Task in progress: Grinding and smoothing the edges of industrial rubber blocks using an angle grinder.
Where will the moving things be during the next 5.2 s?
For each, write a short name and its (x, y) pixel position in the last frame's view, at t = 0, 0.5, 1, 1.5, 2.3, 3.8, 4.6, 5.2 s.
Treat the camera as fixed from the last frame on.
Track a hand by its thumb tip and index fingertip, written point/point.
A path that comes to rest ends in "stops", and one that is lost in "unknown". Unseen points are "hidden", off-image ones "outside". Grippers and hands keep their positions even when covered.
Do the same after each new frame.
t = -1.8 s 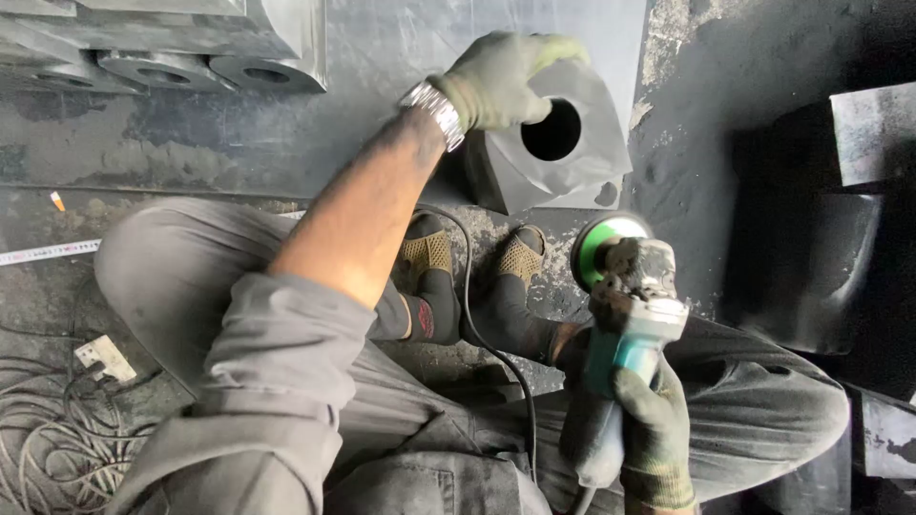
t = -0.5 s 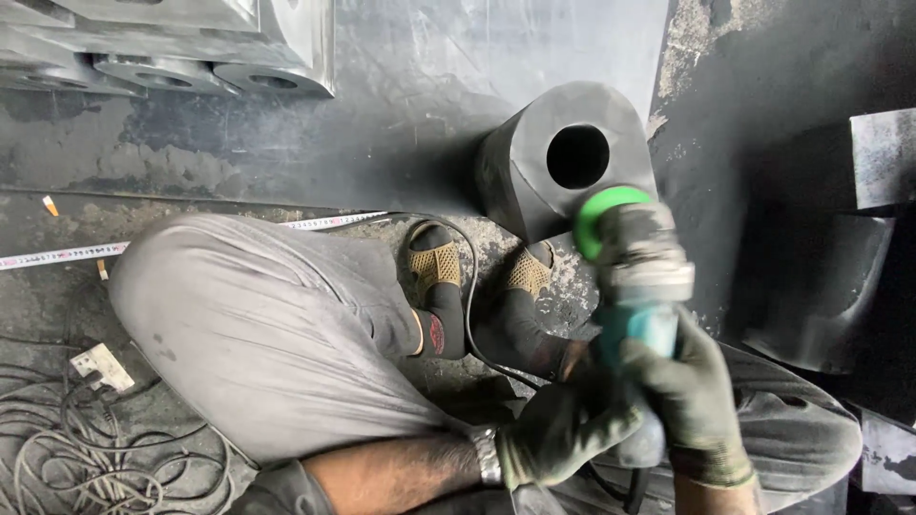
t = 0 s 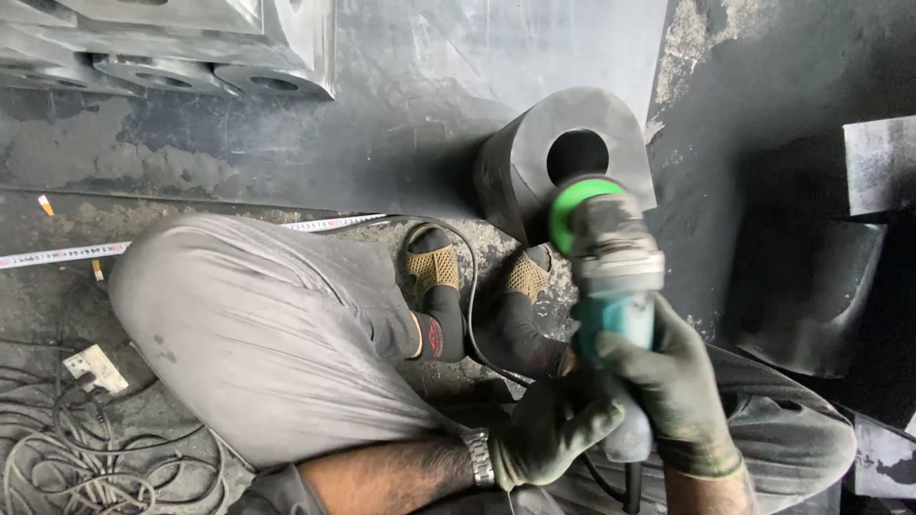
teal angle grinder with green disc: (617, 303) (603, 289) (607, 283) (605, 277) (606, 281) (697, 367) (628, 315) (664, 328)
left hand: (621, 417)/(615, 406) (612, 403)/(614, 395) (607, 393)/(605, 391) (607, 389)/(607, 384) (608, 395)/(602, 391) (633, 460)/(634, 399) (624, 427)/(619, 416) (643, 436)/(635, 423)
right hand: (602, 344)/(604, 300) (590, 328)/(589, 288) (590, 320)/(590, 280) (595, 319)/(593, 274) (594, 317)/(590, 276) (695, 399)/(706, 376) (625, 327)/(608, 318) (654, 328)/(636, 317)

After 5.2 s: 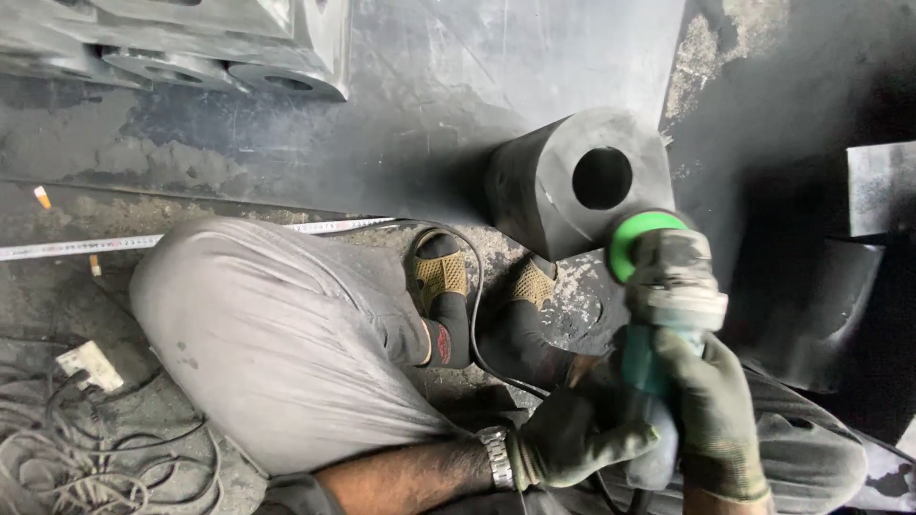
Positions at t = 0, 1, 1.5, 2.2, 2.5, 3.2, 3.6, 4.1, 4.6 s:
teal angle grinder with green disc: (667, 336) (648, 343) (637, 328) (627, 313) (651, 337) (675, 331) (648, 323) (662, 320) (655, 318)
left hand: (646, 442)/(637, 429) (633, 448)/(628, 427) (625, 435)/(631, 415) (620, 432)/(622, 418) (630, 430)/(632, 418) (666, 448)/(656, 414) (649, 431)/(650, 417) (649, 426)/(649, 402) (646, 430)/(650, 406)
right hand: (658, 337)/(639, 325) (641, 348)/(618, 330) (633, 333)/(613, 311) (628, 321)/(610, 309) (656, 341)/(637, 329) (652, 348)/(662, 316) (622, 353)/(636, 320) (639, 341)/(649, 313) (631, 342)/(643, 304)

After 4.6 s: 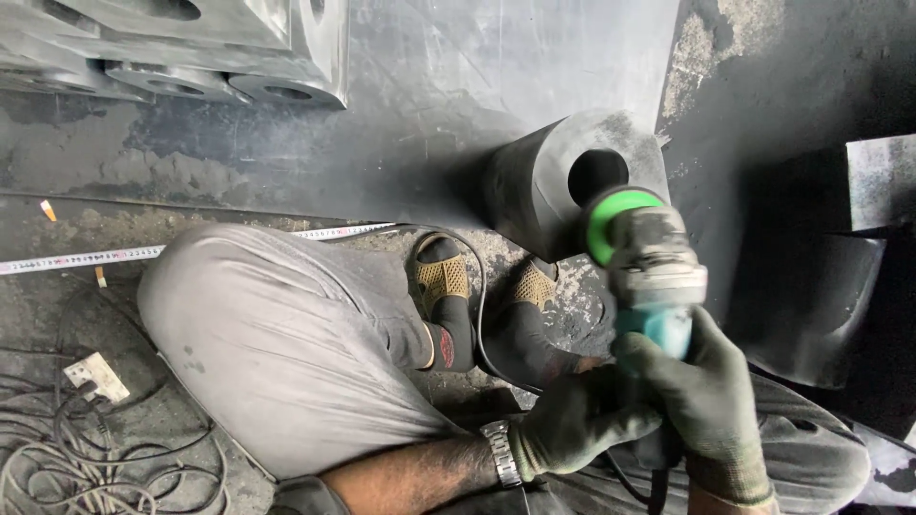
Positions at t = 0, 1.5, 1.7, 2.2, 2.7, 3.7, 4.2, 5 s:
teal angle grinder with green disc: (654, 316) (662, 299) (694, 359) (651, 338) (660, 330) (619, 295) (620, 288) (677, 384)
left hand: (648, 429)/(651, 404) (643, 398)/(631, 387) (673, 466)/(661, 418) (650, 450)/(641, 433) (651, 440)/(651, 420) (628, 400)/(627, 383) (628, 396)/(628, 386) (664, 467)/(664, 415)
right hand: (631, 340)/(642, 303) (641, 323)/(650, 290) (676, 379)/(691, 335) (632, 364)/(640, 329) (640, 353)/(655, 318) (595, 329)/(606, 295) (599, 322)/(608, 289) (664, 409)/(679, 365)

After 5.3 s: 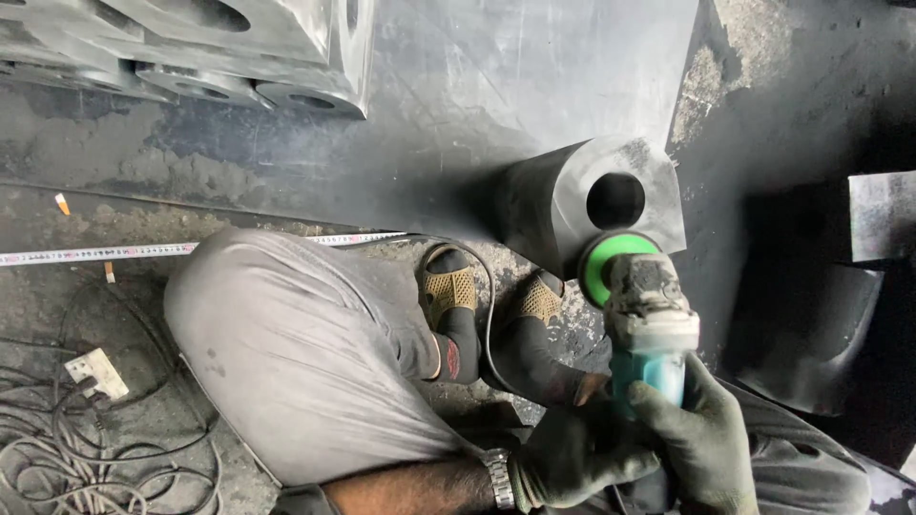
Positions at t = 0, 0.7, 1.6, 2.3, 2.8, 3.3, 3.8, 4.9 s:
teal angle grinder with green disc: (650, 360) (640, 339) (644, 353) (661, 358) (651, 329) (629, 310) (670, 358) (701, 352)
left hand: (650, 472)/(648, 457) (641, 453)/(637, 436) (642, 461)/(638, 444) (652, 470)/(651, 452) (645, 430)/(640, 418) (631, 414)/(626, 404) (656, 459)/(638, 446) (656, 433)/(633, 414)
right hand: (635, 390)/(645, 346) (629, 373)/(641, 328) (628, 384)/(642, 340) (643, 387)/(655, 346) (634, 359)/(639, 317) (609, 344)/(615, 310) (653, 384)/(666, 346) (684, 373)/(684, 343)

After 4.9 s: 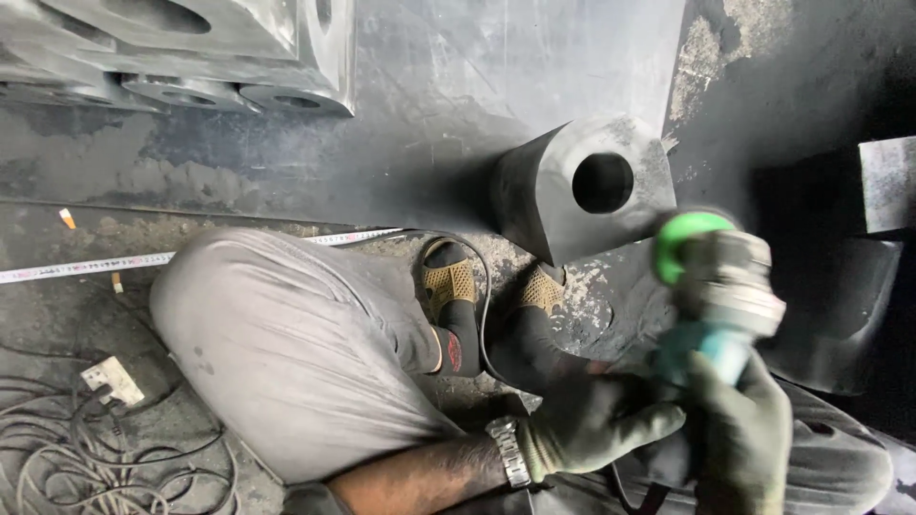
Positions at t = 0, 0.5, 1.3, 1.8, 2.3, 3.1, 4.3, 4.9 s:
teal angle grinder with green disc: (711, 340) (746, 366) (795, 403) (774, 388) (763, 386) (755, 389) (503, 228) (442, 210)
black D-shaped rubber block with bore: (585, 189) (585, 189) (585, 189) (585, 189) (585, 189) (600, 188) (540, 172) (540, 172)
left hand: (667, 424)/(645, 406) (653, 275)/(651, 196) (528, 215)/(524, 159) (569, 295)/(570, 217) (568, 309)/(556, 230) (587, 237)/(576, 203) (467, 276)/(469, 258) (440, 293)/(437, 260)

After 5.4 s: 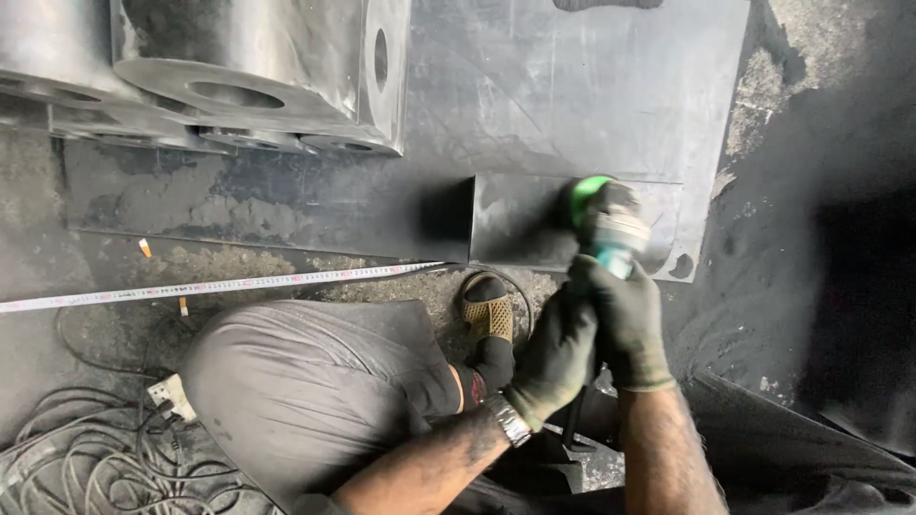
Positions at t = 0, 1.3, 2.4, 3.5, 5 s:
teal angle grinder with green disc: (610, 260) (643, 264) (749, 359) (806, 378) (765, 382)
white measuring tape strip: (215, 288) (215, 288) (200, 291) (493, 238) (416, 209)
left hand: (582, 312)/(577, 286) (633, 303)/(617, 289) (320, 268)/(321, 263) (636, 195)/(619, 200) (446, 203)/(447, 200)
right hand: (581, 267)/(586, 255) (620, 263)/(621, 255) (782, 372)/(757, 344) (825, 389)/(792, 350) (832, 400)/(806, 373)

